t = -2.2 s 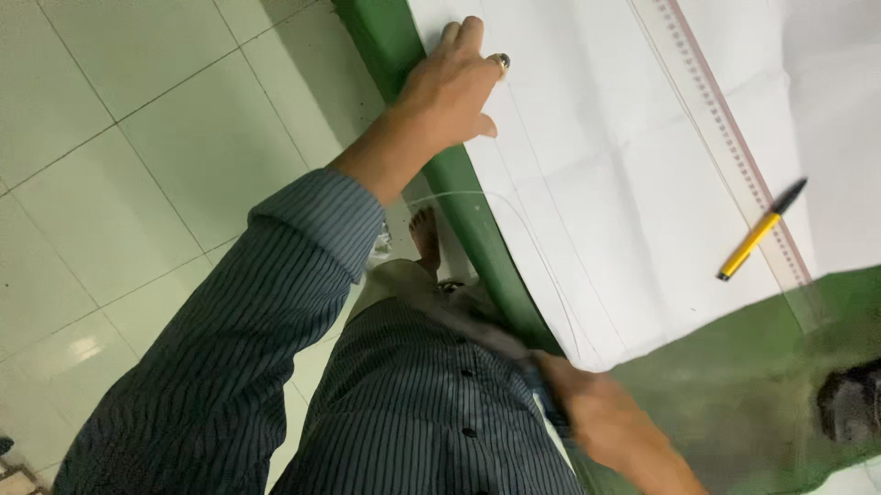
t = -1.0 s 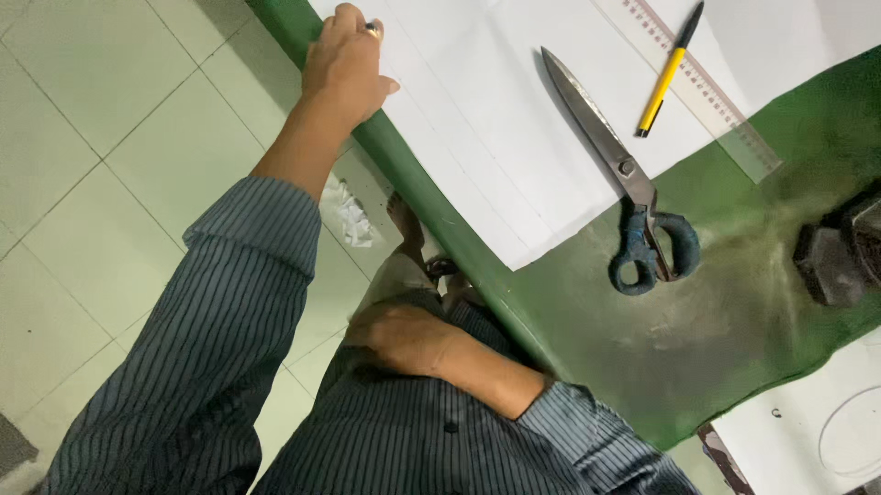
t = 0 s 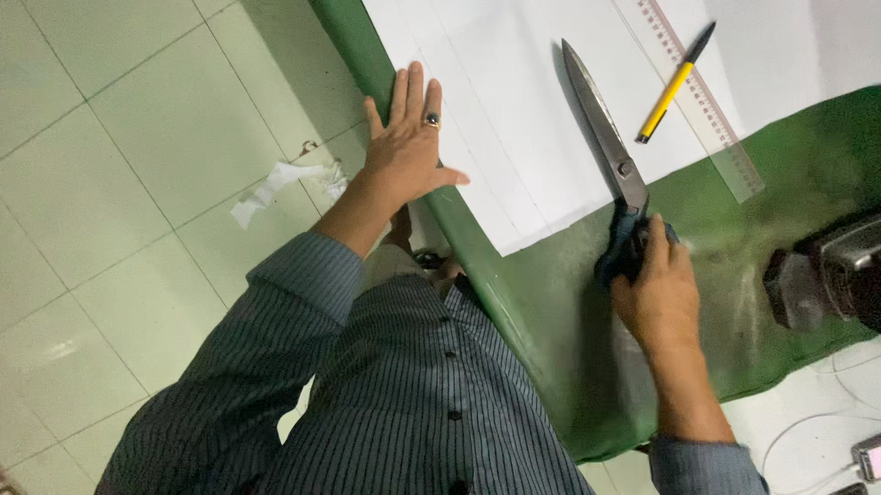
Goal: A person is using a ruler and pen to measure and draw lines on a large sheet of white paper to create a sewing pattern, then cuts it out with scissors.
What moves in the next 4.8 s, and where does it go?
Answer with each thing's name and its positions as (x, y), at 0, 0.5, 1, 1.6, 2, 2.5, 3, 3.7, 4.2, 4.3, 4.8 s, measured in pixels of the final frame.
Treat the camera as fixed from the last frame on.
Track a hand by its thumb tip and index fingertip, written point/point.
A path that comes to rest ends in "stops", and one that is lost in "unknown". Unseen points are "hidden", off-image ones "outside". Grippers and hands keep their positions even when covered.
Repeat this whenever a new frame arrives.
large tailor's scissors with blue handles: (626, 172) (635, 326) (590, 330) (577, 318) (580, 317) (579, 315) (573, 305) (555, 282) (547, 274) (541, 260) (536, 248)
long white paper strip: hidden hidden hidden hidden hidden hidden hidden (477, 198) (480, 194) (477, 190) (461, 167)
left hand: (470, 186)/(433, 86) (469, 192)/(432, 88) (470, 190)/(433, 86) (469, 189)/(431, 84) (469, 189)/(432, 84) (470, 190)/(432, 85) (470, 191)/(432, 86) (438, 140)/(431, 107) (435, 121)/(431, 104) (428, 113)/(423, 99) (428, 95)/(424, 100)
right hand: (626, 286)/(658, 223) (683, 427)/(655, 398) (629, 412)/(627, 404) (616, 400)/(613, 383) (620, 401)/(604, 373) (614, 399)/(613, 380) (609, 389)/(607, 374) (590, 371)/(598, 361) (590, 371)/(574, 348) (576, 356)/(576, 345) (571, 344)/(554, 320)

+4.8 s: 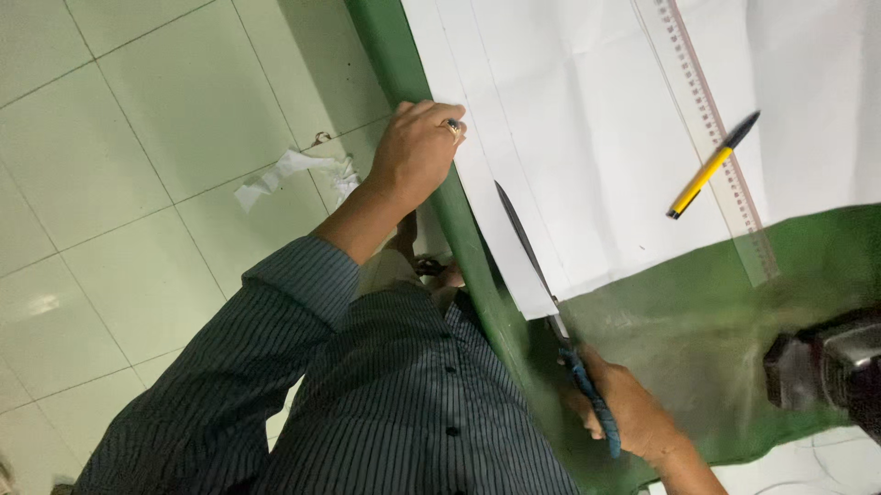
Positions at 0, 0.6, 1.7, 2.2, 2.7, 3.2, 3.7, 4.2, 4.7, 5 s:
large tailor's scissors with blue handles: (553, 307) (535, 269) (515, 213) (495, 154) (492, 151) (490, 152) (478, 114) (468, 87) (453, 50) (449, 39)
long white paper strip: (489, 213) (477, 185) (465, 144) (468, 138) (467, 150) (469, 152) (460, 133) (454, 116) (447, 106) (442, 97)
left hand: (465, 139)/(461, 143) (460, 127)/(446, 150) (426, 9)/(415, 31) outside/(386, 35) (416, 5)/(409, 28) outside outside outside outside outside
right hand: (576, 409)/(561, 381) (557, 365)/(533, 339) (525, 318)/(519, 263) (517, 269)/(518, 243) (487, 265)/(497, 221) (488, 252)/(502, 226) (476, 208)/(495, 208) (476, 203)/(487, 185) (469, 166)/(464, 146) (431, 173)/(463, 156)

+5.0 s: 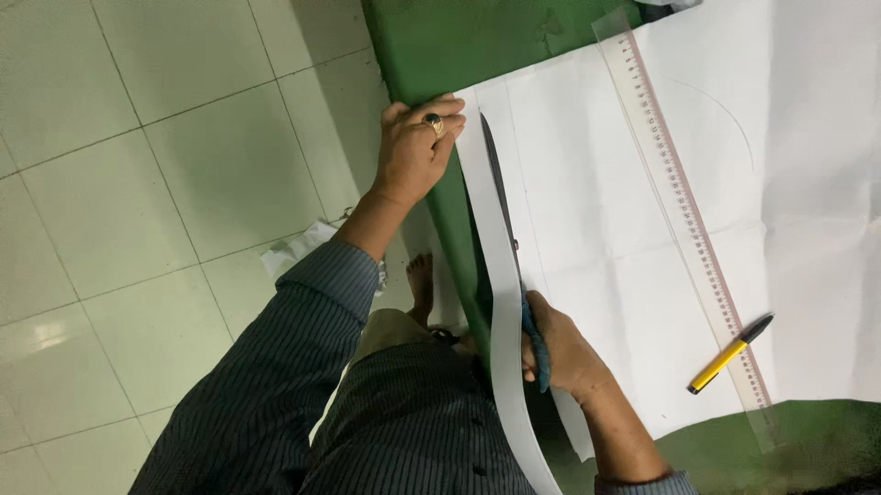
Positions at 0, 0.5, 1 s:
large tailor's scissors with blue handles: (512, 245) (509, 226) (506, 215)
right hand: (496, 375)/(517, 340) (490, 356)/(516, 319) (485, 322)/(511, 302)

